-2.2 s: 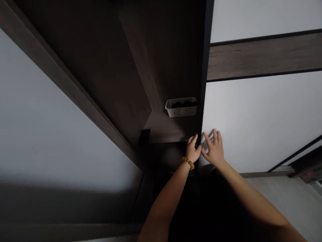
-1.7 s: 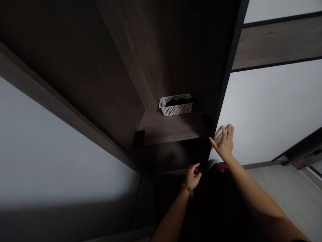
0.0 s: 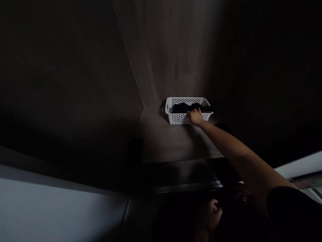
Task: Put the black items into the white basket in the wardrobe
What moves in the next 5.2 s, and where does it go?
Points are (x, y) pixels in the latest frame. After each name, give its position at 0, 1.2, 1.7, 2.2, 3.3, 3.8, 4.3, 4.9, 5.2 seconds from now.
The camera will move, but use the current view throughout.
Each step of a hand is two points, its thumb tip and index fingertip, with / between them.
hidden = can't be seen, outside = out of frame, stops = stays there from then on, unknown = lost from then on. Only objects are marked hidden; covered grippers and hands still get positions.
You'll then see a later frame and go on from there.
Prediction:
white sliding wardrobe door with wood stripe: (302, 167) (302, 167) (302, 167) outside outside outside outside hidden hidden
white perforated plastic basket: (189, 113) (205, 142) (205, 142) (205, 142) (205, 142) (205, 142) (205, 142) hidden hidden
black folded umbrella: (189, 108) (193, 127) outside hidden hidden hidden hidden hidden hidden
left hand: (220, 210)/(219, 203) (226, 229)/(224, 221) outside/(210, 221) outside outside outside outside outside outside/(320, 170)
right hand: (189, 117)/(188, 116) (219, 141)/(219, 131) outside outside outside outside outside outside outside

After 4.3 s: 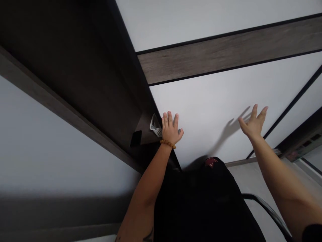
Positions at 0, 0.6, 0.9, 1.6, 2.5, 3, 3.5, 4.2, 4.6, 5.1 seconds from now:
white sliding wardrobe door with wood stripe: (224, 81) (230, 79) (238, 77) (265, 66) (265, 66) (259, 57) (254, 61) (258, 58) (247, 58) (244, 65)
left hand: (181, 129)/(177, 114) (177, 128)/(160, 117) (173, 127)/(156, 118) (178, 135)/(166, 123) (195, 154)/(182, 141) (168, 124)/(149, 116) (171, 124)/(150, 116) (156, 126)/(131, 123) (149, 126)/(128, 128) (142, 129)/(134, 129)
right hand: (238, 118)/(255, 105) (250, 115)/(262, 103) (247, 115)/(259, 104) (241, 119)/(252, 105) (235, 149)/(232, 133) (242, 115)/(252, 99) (240, 115)/(251, 99) (234, 119)/(240, 102) (225, 126)/(233, 111) (214, 133)/(220, 119)

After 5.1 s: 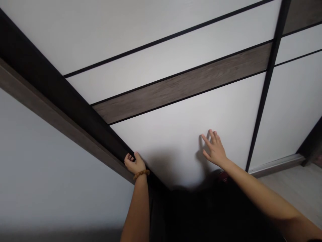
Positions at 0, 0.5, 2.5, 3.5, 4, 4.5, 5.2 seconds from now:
white sliding wardrobe door with wood stripe: (189, 97) (188, 101) (213, 97) (209, 146) (226, 107) (224, 128) (224, 128)
black folded umbrella: hidden hidden hidden hidden (151, 140) (151, 132) (152, 124)
left hand: (135, 153)/(129, 153) (143, 156)/(139, 152) outside/(176, 215) (166, 224)/(169, 209) (147, 145)/(144, 138) unknown
right hand: (205, 148)/(203, 135) (197, 154)/(194, 141) (182, 156)/(179, 144) (192, 158)/(195, 146) (196, 154)/(197, 147) (189, 169)/(190, 165) (154, 152)/(154, 141)

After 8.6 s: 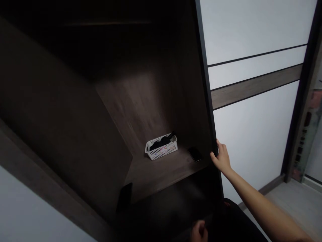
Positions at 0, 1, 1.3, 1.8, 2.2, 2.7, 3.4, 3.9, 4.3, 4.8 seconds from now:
white sliding wardrobe door with wood stripe: (257, 101) (239, 104) (234, 105) (227, 108) (222, 109) (220, 110) (223, 110) (225, 109) (224, 108) (227, 106)
left hand: (205, 214)/(205, 211) (202, 152)/(210, 140) (210, 153)/(212, 137) (206, 147)/(203, 134) (206, 146)/(197, 133) (198, 144)/(188, 134) (196, 141)/(182, 134) (195, 142)/(181, 135) (195, 143)/(181, 135) (225, 168)/(240, 185)
right hand: (213, 151)/(215, 139) (231, 135)/(235, 122) (224, 141)/(231, 126) (238, 134)/(244, 121) (242, 130)/(248, 117) (249, 128)/(253, 114) (247, 129)/(250, 116) (245, 130)/(248, 117) (245, 130)/(247, 116) (265, 143)/(270, 160)

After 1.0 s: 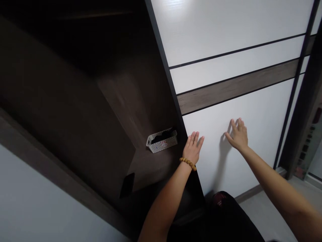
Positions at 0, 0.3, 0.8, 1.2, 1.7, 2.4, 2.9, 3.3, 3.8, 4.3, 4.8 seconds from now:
white sliding wardrobe door with wood stripe: (236, 101) (231, 102) (222, 105) (216, 107) (215, 108) (218, 107) (221, 106) (220, 106) (221, 103) (221, 103) (217, 104)
left hand: (195, 149)/(203, 137) (202, 150)/(205, 135) (198, 145)/(196, 132) (198, 143)/(190, 131) (191, 142)/(180, 132) (188, 139)/(175, 132) (187, 139)/(172, 132) (186, 141)/(173, 132) (211, 167)/(225, 183) (218, 173)/(218, 180) (193, 160)/(173, 154)
right hand: (225, 133)/(231, 120) (218, 138)/(226, 123) (233, 132)/(240, 119) (239, 128)/(246, 115) (247, 126)/(252, 111) (244, 127)/(248, 114) (242, 128)/(245, 114) (242, 128)/(245, 114) (259, 143)/(263, 159) (255, 156)/(253, 163) (235, 150)/(238, 134)

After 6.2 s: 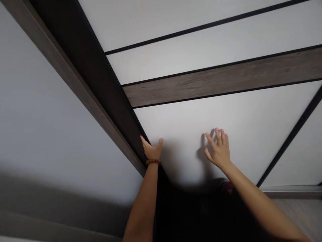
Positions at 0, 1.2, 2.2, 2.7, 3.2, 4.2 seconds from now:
white sliding wardrobe door with wood stripe: (216, 94) (200, 101) (199, 115) (203, 124) (210, 130) (212, 125)
white perforated plastic basket: hidden (171, 120) (171, 120) (171, 117) (171, 120) (165, 136)
left hand: (160, 139)/(140, 134) (171, 147)/(169, 137) (165, 135)/(166, 130) (169, 122)/(169, 118) (169, 122)/(170, 123) (161, 140)/(162, 141)
right hand: (205, 147)/(206, 133) (177, 148)/(178, 134) (190, 140)/(192, 135) (198, 137)/(201, 134) (207, 135)/(215, 133) (182, 137)/(184, 131)

